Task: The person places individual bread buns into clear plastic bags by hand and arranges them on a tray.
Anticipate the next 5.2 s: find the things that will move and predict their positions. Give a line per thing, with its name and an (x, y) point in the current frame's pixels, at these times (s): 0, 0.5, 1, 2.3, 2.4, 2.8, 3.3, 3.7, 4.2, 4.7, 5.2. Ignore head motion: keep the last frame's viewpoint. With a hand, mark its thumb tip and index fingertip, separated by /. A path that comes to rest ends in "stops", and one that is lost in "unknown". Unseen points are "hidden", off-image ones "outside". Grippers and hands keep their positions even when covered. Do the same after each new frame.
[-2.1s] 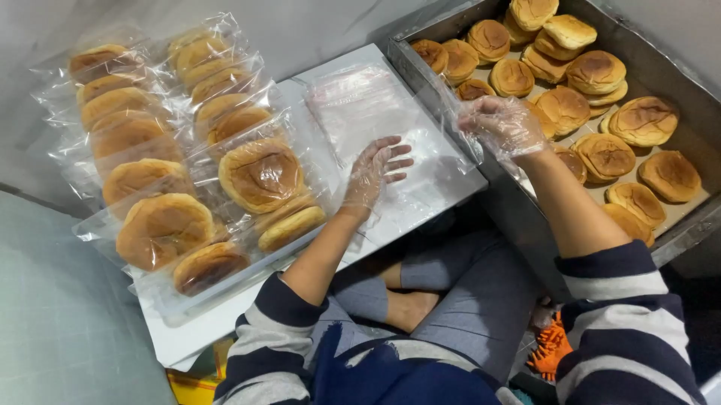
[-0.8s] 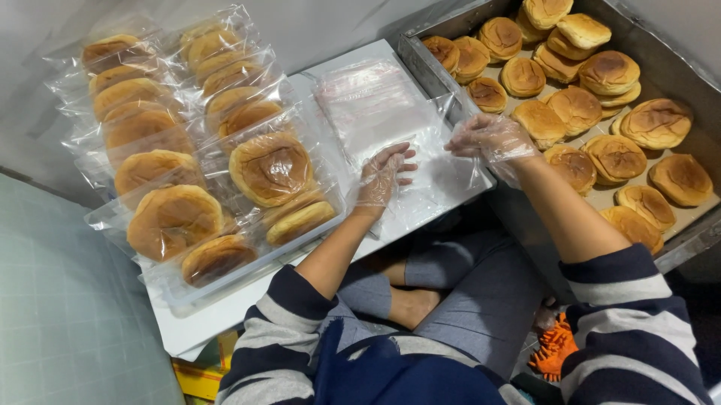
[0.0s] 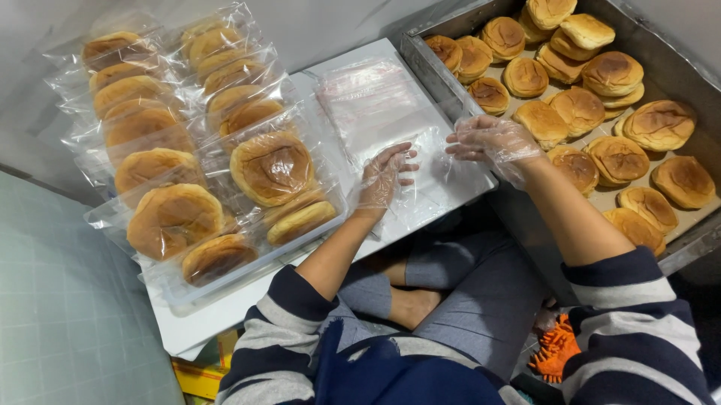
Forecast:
clear plastic bag: (431, 166) (436, 167) (434, 164) (429, 168) (430, 169) (430, 171) (427, 175) (432, 178) (428, 182) (421, 175) (429, 173)
left hand: (399, 154)/(407, 144) (395, 150)/(405, 145) (393, 146)/(408, 146) (385, 144)/(405, 142) (382, 143)/(404, 140) (392, 144)/(417, 143) (379, 140)/(415, 143) (378, 141)/(411, 145) (378, 143)/(399, 133) (363, 147)/(386, 147) (374, 149)/(389, 152)
right hand: (464, 138)/(461, 130) (471, 120)/(454, 125) (483, 109)/(455, 123) (462, 137)/(450, 141) (470, 122)/(455, 133) (466, 159)/(438, 138) (458, 143)/(424, 144) (462, 133)/(414, 141) (448, 144)/(408, 160) (464, 132)/(428, 144) (567, 104)/(553, 108)

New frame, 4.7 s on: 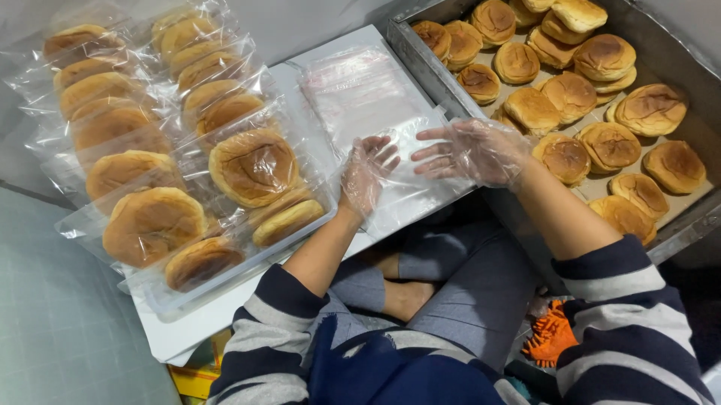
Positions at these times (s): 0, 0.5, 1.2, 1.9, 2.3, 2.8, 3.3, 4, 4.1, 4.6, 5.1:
round golden bread bun: (560, 158) (560, 158) (560, 158) (565, 159) (598, 135) (591, 147) (594, 149) (596, 136) (599, 128) (601, 146) (611, 128)
right hand: (453, 123)/(417, 136) (558, 91)/(544, 95) (605, 143)/(614, 162) (567, 171)/(579, 153) (595, 139)/(614, 130) (593, 148)/(613, 129) (614, 105)/(628, 107) (596, 131)/(618, 123) (605, 121)/(629, 118) (608, 136)/(636, 154) (620, 127)/(626, 118)

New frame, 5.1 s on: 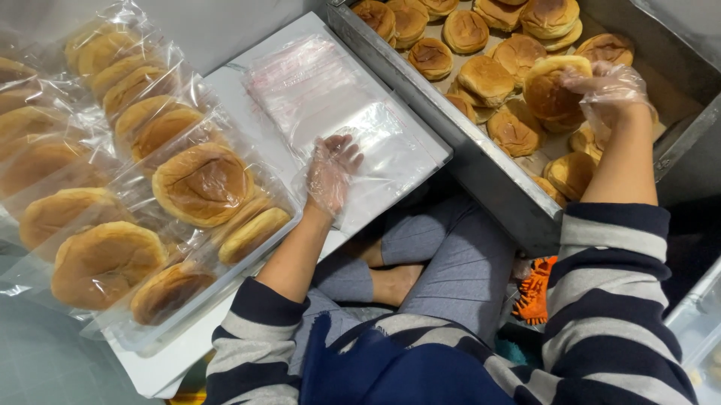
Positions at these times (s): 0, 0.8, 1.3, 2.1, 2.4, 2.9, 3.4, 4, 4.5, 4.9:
round golden bread bun: (558, 88) (558, 83) (548, 103) (472, 49) (442, 81) (430, 117) (414, 145) (394, 141) (383, 161) (379, 157)
left hand: (317, 140)/(336, 142) (318, 139)/(337, 141) (317, 139)/(337, 142) (316, 138)/(335, 140) (312, 137)/(334, 136) (309, 137)/(328, 133) (307, 135)/(335, 126) (326, 137)/(347, 127) (332, 110)/(351, 120) (317, 133)/(357, 133)
right hand: (568, 84)/(573, 75) (577, 77)/(581, 83) (557, 89)/(568, 103) (500, 53)/(490, 34) (465, 79)/(458, 67) (454, 110)/(440, 98) (430, 131)/(426, 119) (428, 125)/(415, 121) (408, 139)/(400, 131) (415, 114)/(412, 130)

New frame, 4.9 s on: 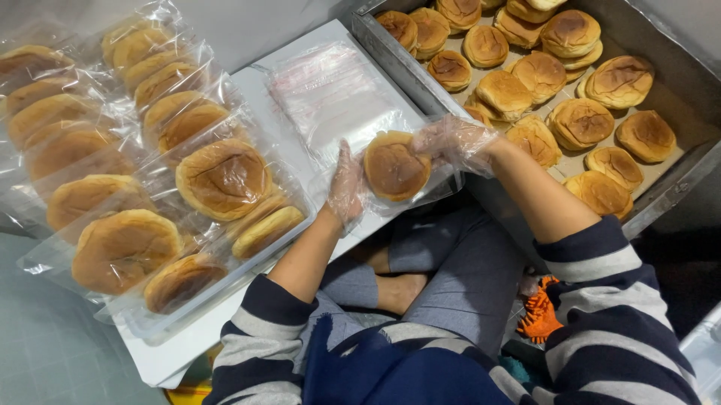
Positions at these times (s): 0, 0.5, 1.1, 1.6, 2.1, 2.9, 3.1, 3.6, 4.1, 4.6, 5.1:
clear plastic bag: (403, 166) (396, 165) (371, 147) (379, 135) (395, 143) (390, 137) (390, 136) (389, 140) (392, 142) (395, 143) (400, 161)
round golden bread bun: (397, 165) (386, 165) (363, 146) (378, 144) (398, 156) (392, 147) (393, 147) (392, 149) (393, 148) (397, 146) (403, 161)
left hand: (338, 139)/(376, 142) (377, 153)/(375, 149) (346, 136)/(349, 134) (341, 141)/(350, 130) (354, 137)/(360, 132) (344, 137)/(344, 141) (342, 135)/(342, 137) (342, 137)/(332, 141) (351, 141)/(347, 128) (346, 140)/(345, 139) (335, 144)/(348, 148)
right hand: (434, 125)/(430, 141) (429, 118)/(431, 133) (418, 144)/(419, 150) (427, 118)/(433, 114) (440, 113)/(446, 106) (434, 115)/(447, 102) (436, 113)/(451, 102) (433, 124)/(428, 111) (432, 116)/(429, 113) (433, 110)/(435, 114) (432, 107)/(430, 118)

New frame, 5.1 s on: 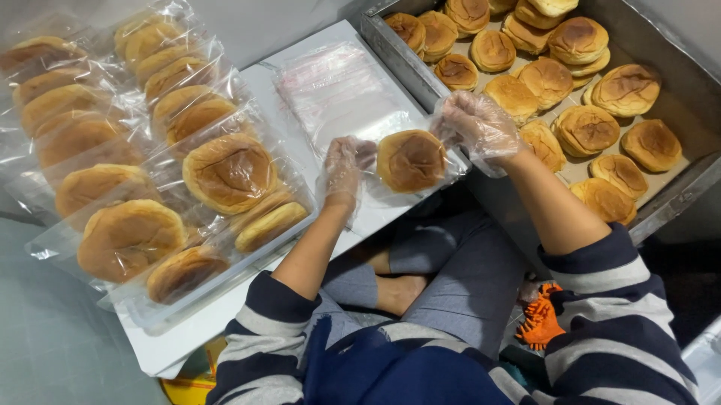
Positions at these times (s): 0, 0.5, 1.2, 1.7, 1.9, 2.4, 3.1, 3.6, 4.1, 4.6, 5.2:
clear plastic bag: (408, 161) (403, 176) (45, 265) (99, 247) (102, 253) (110, 254) (79, 251) (99, 245) (95, 250) stops
round golden bread bun: (411, 161) (406, 176) (56, 262) (105, 249) (110, 254) (116, 256) (88, 250) (106, 247) (102, 252) stops
left hand: (343, 141)/(356, 146) (354, 157)/(367, 142) outside/(6, 254) (38, 257)/(69, 239) (50, 249)/(60, 242) (52, 248)/(61, 237) (27, 230)/(43, 234) (33, 227)/(43, 236) outside (45, 193)/(47, 166) (18, 159)/(44, 151)
right hand: (442, 107)/(440, 119) (433, 120)/(432, 125) (431, 116)/(423, 126) (429, 120)/(421, 132) (428, 123)/(419, 136) (423, 128)/(414, 138) (376, 137)/(372, 138) (383, 117)/(385, 118) (460, 85)/(460, 88) (453, 89)/(448, 93) (452, 91)/(447, 94)

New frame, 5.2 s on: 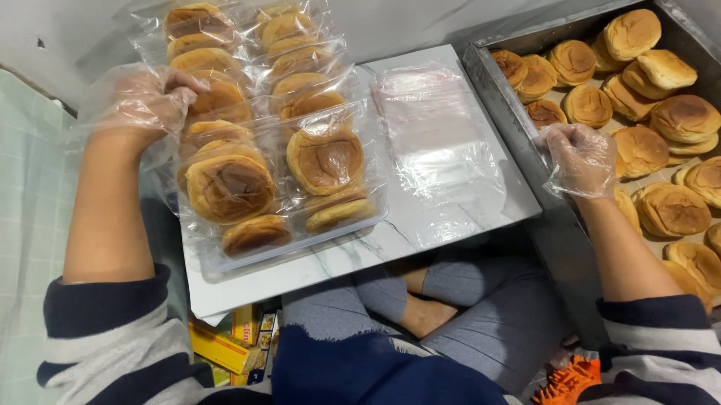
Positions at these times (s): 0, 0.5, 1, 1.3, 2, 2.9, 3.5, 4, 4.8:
left hand: (179, 98)/(197, 98) (197, 105)/(179, 99) (188, 75)/(181, 54) (170, 89)/(182, 49) (220, 27)/(229, 20) (261, 52)/(263, 54) (277, 48)/(279, 52) (286, 71)/(287, 62) (297, 89)/(290, 85)

